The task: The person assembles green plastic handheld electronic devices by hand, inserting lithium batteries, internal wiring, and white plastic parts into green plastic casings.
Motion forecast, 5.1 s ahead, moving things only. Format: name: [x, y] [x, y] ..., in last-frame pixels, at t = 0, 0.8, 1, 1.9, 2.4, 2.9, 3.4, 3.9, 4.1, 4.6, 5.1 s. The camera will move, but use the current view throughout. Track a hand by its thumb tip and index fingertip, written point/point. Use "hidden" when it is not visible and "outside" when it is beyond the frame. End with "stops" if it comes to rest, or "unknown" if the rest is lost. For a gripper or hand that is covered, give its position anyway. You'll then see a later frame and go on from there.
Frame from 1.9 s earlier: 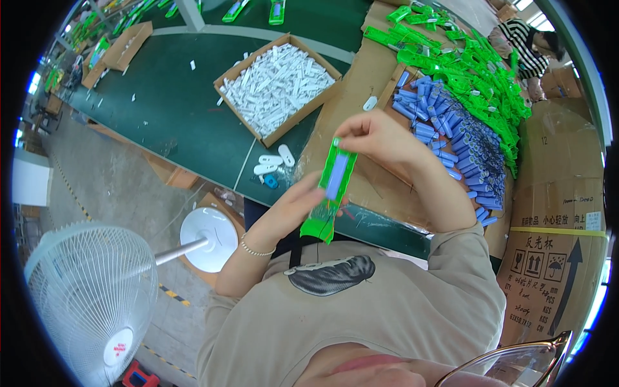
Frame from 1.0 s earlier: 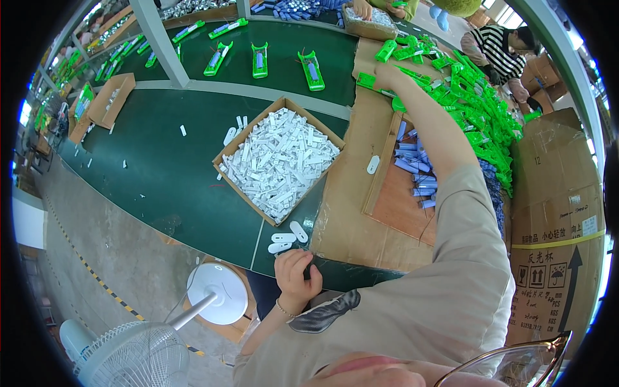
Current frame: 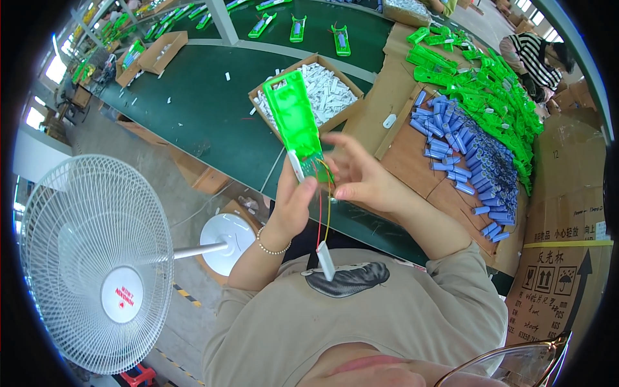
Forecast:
green plastic casing: [298, 126] [342, 158] [340, 160] [349, 163] [365, 184] [362, 213] [359, 229] [370, 194] [357, 178] [341, 173] [345, 181]
white wired light module: [326, 261] [426, 217] [435, 164] [386, 161] [379, 150] [354, 192] [356, 200] [373, 170] [360, 146] hidden hidden
left hand: [315, 176]/[317, 141] [334, 199]/[334, 173] [334, 200]/[341, 179] [361, 207]/[352, 181] [367, 223]/[359, 195] [348, 218]/[344, 177] [355, 225]/[346, 171] [370, 227]/[358, 174] [356, 210]/[348, 170] [342, 194]/[334, 164] [345, 195]/[346, 170]
right hand: [330, 202]/[319, 143] [425, 209]/[409, 192] [418, 186]/[407, 175] [385, 194]/[378, 199] [388, 171]/[384, 189] [368, 198]/[363, 166] [375, 197]/[348, 178] [379, 188]/[378, 153] [364, 189]/[371, 164] [350, 209]/[359, 211] [435, 156]/[435, 148]

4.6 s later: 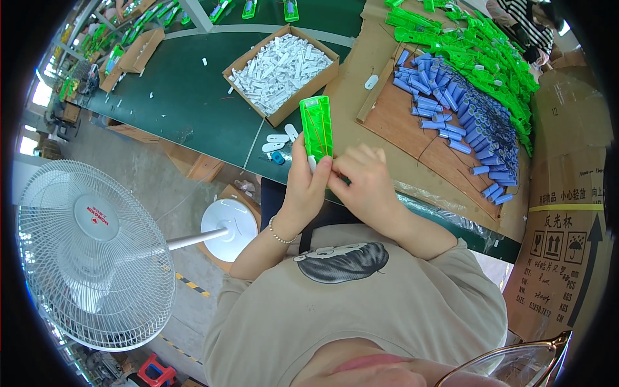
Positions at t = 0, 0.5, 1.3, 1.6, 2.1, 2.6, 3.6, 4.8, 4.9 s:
green plastic casing: [317, 135] [324, 145] [332, 138] [322, 152] [297, 162] [273, 162] [328, 164] [324, 5] [324, 5]
blue lithium battery: hidden [422, 110] [339, 145] [325, 151] [296, 160] [271, 158] [331, 159] [324, 5] [324, 5]
left hand: [323, 158]/[312, 129] [328, 160]/[327, 135] [334, 168]/[326, 133] [328, 170]/[315, 139] [282, 175]/[276, 154] [253, 173]/[252, 159] [327, 176]/[321, 157] [304, 174]/[302, 158] [302, 174]/[301, 158]
right hand: [333, 173]/[342, 175] [425, 115]/[424, 107] [334, 149]/[342, 136] [327, 145]/[324, 136] [265, 147]/[269, 122] [277, 92]/[275, 88] [331, 137]/[332, 133] [334, 28]/[338, 31] [375, 26]/[378, 25]

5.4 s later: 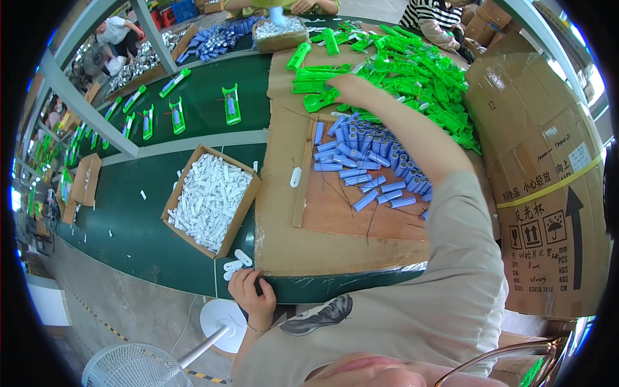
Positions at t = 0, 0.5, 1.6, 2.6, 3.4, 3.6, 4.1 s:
green plastic casing: [323, 99] [321, 132] hidden hidden hidden hidden hidden
green plastic casing: hidden hidden hidden hidden hidden [309, 75] [368, 54]
white wired light module: hidden hidden hidden hidden hidden [304, 69] [345, 73]
left hand: [262, 283]/[258, 274] [285, 266]/[262, 239] [340, 221]/[328, 196] [343, 226]/[343, 208] [346, 227]/[348, 210] [348, 225]/[349, 208] [348, 220]/[350, 206]
right hand: [338, 100]/[331, 87] [307, 160]/[282, 137] [423, 41]/[424, 41] [390, 68]/[398, 72] [309, 60]/[316, 57] [318, 72]/[324, 69] [386, 53]/[386, 51]

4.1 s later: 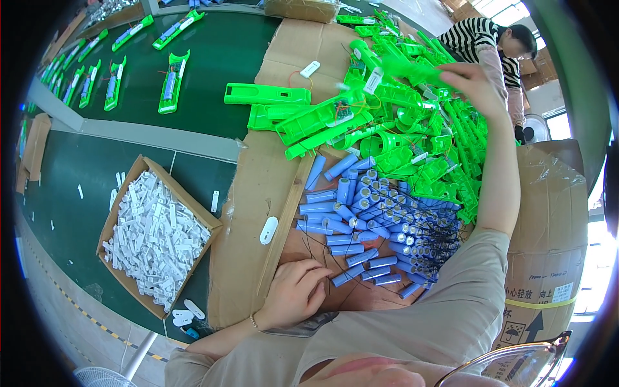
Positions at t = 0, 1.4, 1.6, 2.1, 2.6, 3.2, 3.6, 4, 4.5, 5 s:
green plastic casing: [416, 71] [414, 299] [343, 342] [242, 326] [295, 339] [295, 358] [291, 371] [282, 336] [266, 327] [261, 323]
white wired light module: [373, 80] [289, 349] outside [330, 362] [314, 340] [300, 341] [287, 354] [284, 316] hidden hidden
left hand: [323, 286]/[329, 273] [317, 330]/[310, 316] [329, 368]/[337, 324] [250, 347]/[244, 309] [288, 357]/[294, 326] [287, 353]/[294, 348] [293, 373]/[289, 312] [290, 354]/[281, 330] [271, 344]/[261, 321] [267, 334]/[259, 313]
right hand: [442, 84]/[438, 77] [437, 294]/[423, 271] [347, 354]/[346, 310] [316, 359]/[301, 334] [322, 353]/[317, 350] [309, 354]/[300, 323] [305, 371]/[280, 343] [299, 353]/[300, 323] [279, 349]/[285, 347] [276, 350]/[285, 349]

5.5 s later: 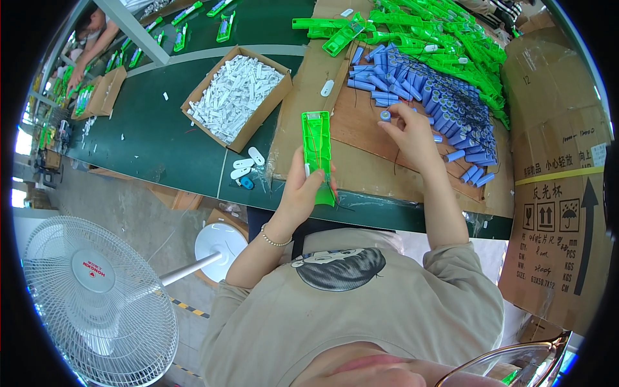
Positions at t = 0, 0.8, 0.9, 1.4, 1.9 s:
green plastic casing: [318, 157] [320, 144] [319, 145] [300, 145] [284, 164]
blue lithium battery: [386, 116] [335, 145] [326, 147] [303, 155] [275, 167]
left hand: [323, 171]/[324, 147] [327, 174]/[317, 142] [325, 176]/[316, 145] [309, 175]/[300, 145] [292, 190]/[280, 159]
right hand: [387, 127]/[389, 118] [337, 136]/[344, 132] [331, 138]/[339, 134] [307, 148]/[315, 141] [277, 163]/[288, 121]

